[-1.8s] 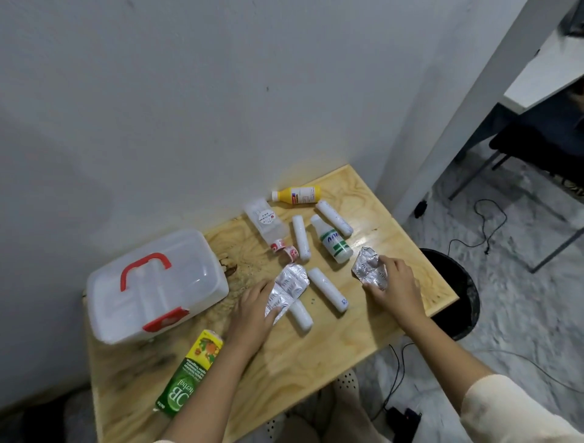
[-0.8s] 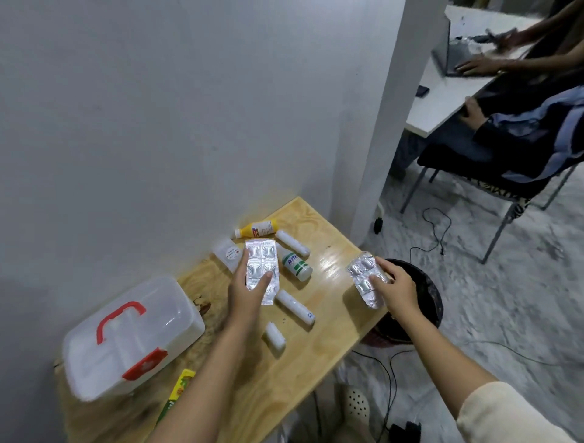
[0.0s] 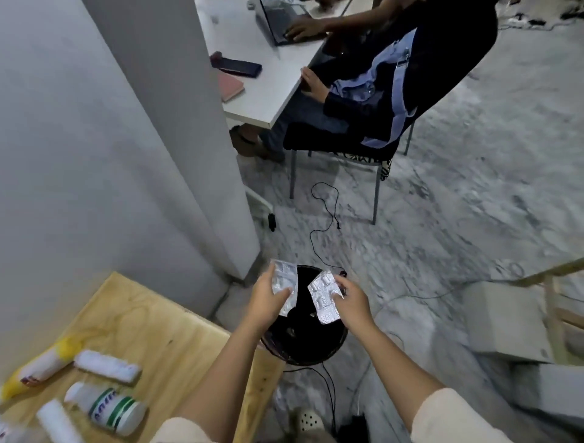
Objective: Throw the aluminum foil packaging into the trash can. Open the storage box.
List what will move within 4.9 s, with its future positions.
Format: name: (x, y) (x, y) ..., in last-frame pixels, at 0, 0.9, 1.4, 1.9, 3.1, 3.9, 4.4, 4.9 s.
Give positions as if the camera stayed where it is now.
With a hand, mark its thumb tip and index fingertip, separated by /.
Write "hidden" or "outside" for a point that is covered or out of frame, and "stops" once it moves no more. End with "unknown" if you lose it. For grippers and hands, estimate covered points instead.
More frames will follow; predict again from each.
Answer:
left hand: (290, 287)/(273, 262) (296, 288)/(282, 277) (247, 300)/(232, 280) outside outside outside outside outside
right hand: (333, 297)/(331, 279) (327, 295)/(329, 283) (299, 289)/(301, 270) outside outside unknown

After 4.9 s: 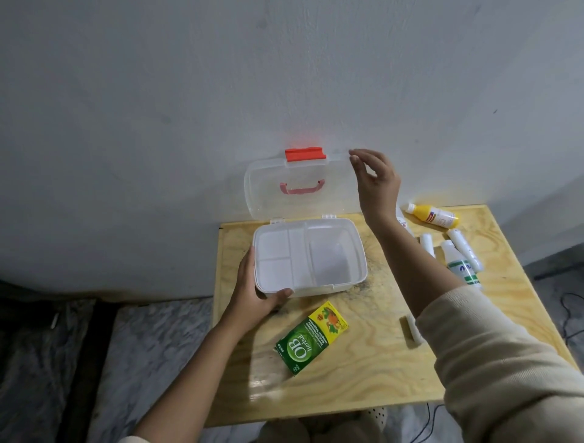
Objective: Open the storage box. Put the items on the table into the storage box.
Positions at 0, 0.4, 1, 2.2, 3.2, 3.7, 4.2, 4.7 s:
green and yellow medicine carton: (312, 337) (312, 337) (306, 332) (337, 245) (324, 257) stops
small translucent case with round label: (402, 222) (402, 222) (402, 222) (402, 222) (402, 222) (395, 223) (385, 240) (331, 245)
left hand: (293, 289)/(258, 241) (289, 289)/(254, 243) (290, 288)/(254, 243) (291, 288)/(255, 245) (293, 288)/(254, 242) (292, 291)/(250, 244) (307, 289)/(263, 234) (305, 291)/(263, 229)
right hand: (353, 157)/(350, 153) (363, 210)/(368, 199) (317, 354)/(312, 303) (348, 254)/(350, 218) (350, 237)/(349, 227) (390, 232)/(402, 234) (377, 261)/(394, 237) (342, 263)/(339, 228)

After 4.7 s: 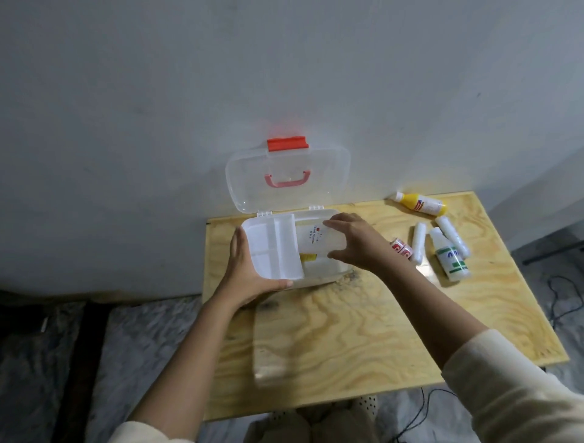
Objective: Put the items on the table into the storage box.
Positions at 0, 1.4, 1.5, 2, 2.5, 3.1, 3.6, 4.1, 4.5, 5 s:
small translucent case with round label: (318, 237) (304, 234) stops
white bottle with green label: (449, 256) (449, 256) (443, 241) (446, 242) (330, 231) (316, 250) (308, 258) (315, 256) stops
yellow bottle with white cap: (421, 203) (421, 203) (421, 203) (421, 203) (421, 203) (421, 203) (421, 203) (421, 203) (426, 205) (406, 204)
left hand: (294, 284)/(250, 222) (289, 281)/(243, 224) (288, 282)/(243, 225) (295, 283)/(241, 227) (292, 281)/(244, 225) (293, 281)/(257, 228) (301, 282)/(247, 222) (301, 276)/(243, 220) stops
right hand: (330, 255)/(326, 219) (415, 229)/(418, 220) (430, 235)/(437, 227) (433, 250)/(446, 249) (321, 251)/(330, 216) (306, 265)/(316, 237) (305, 264)/(311, 253) (386, 219)/(384, 208) (406, 208)/(406, 198) (401, 206)/(399, 200)

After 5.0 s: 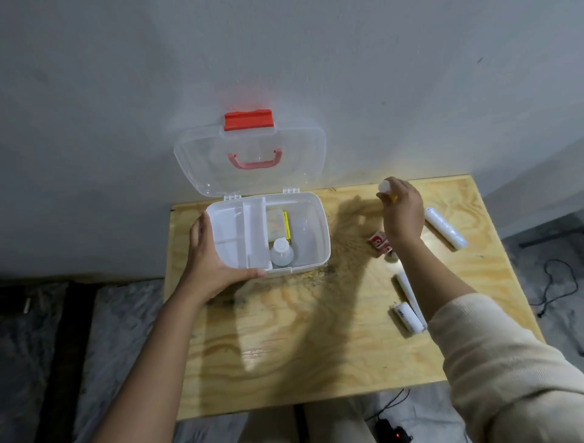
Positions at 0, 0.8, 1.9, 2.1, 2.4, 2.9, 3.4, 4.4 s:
yellow bottle with white cap: (391, 192) (304, 250) stops
pair of long white gauze rolls: (443, 227) (443, 227) (443, 227) (443, 227) (420, 234) (395, 233) (395, 235) (309, 213)
left hand: (266, 273)/(207, 206) (266, 272)/(207, 208) (266, 272)/(216, 210) (263, 273)/(216, 212) (263, 272)/(216, 211) (265, 274)/(221, 211) (263, 270)/(218, 210) (265, 272)/(209, 207)
right hand: (385, 194)/(383, 186) (302, 251)/(303, 237) (366, 237)/(365, 226) (417, 234)/(431, 220) (396, 247)/(442, 216) (400, 242)/(405, 230) (408, 243)/(406, 227) (297, 224)/(309, 195)

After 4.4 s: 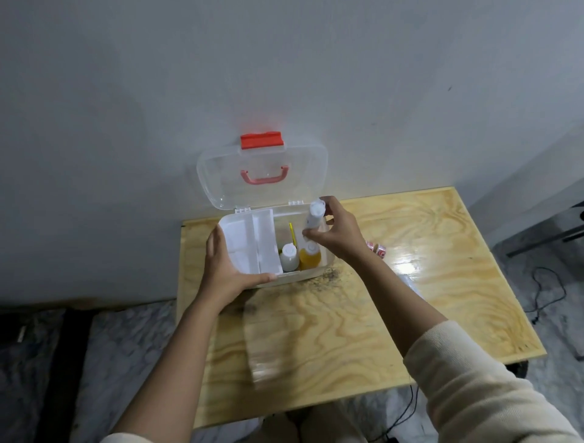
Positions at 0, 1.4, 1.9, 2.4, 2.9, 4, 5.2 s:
pair of long white gauze rolls: (315, 219) (310, 233) stops
long and short white bandage rolls: hidden (407, 289) (407, 299) (387, 270) (252, 238) (257, 237) (251, 262)
pair of red and white tape rolls: (376, 249) (376, 249) (376, 249) (376, 249) (376, 249) (376, 249) (362, 236)
left hand: (276, 276)/(222, 219) (278, 276)/(230, 222) (274, 277)/(229, 227) (264, 289)/(234, 228) (255, 275)/(232, 228) (250, 280)/(224, 226) (267, 278)/(235, 224)
right hand: (304, 231)/(313, 205) (388, 288)/(409, 264) (395, 310)/(413, 288) (372, 275)/(397, 260) (239, 250)/(263, 225) (256, 261)/(261, 239) (351, 236)/(359, 229)

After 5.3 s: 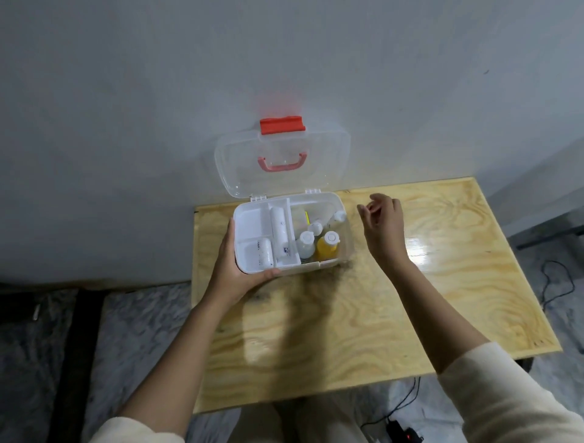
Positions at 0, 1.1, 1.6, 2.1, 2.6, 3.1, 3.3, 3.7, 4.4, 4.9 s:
pair of red and white tape rolls: (374, 207) (254, 216) (255, 213) (251, 213) (252, 220) (250, 214) (251, 213) (247, 214) (248, 216) (251, 218)
left hand: (285, 269)/(248, 211) (280, 268)/(238, 214) (277, 269)/(238, 215) (278, 267)/(236, 214) (277, 269)/(239, 213) stops
right hand: (359, 204)/(366, 196) (241, 222)/(247, 202) (244, 220)/(250, 198) (242, 221)/(250, 199) (257, 226)/(256, 215) (247, 214)/(254, 207) (247, 218)/(252, 206) (243, 216)/(244, 206) (246, 215)/(245, 212) (256, 227)/(255, 219)

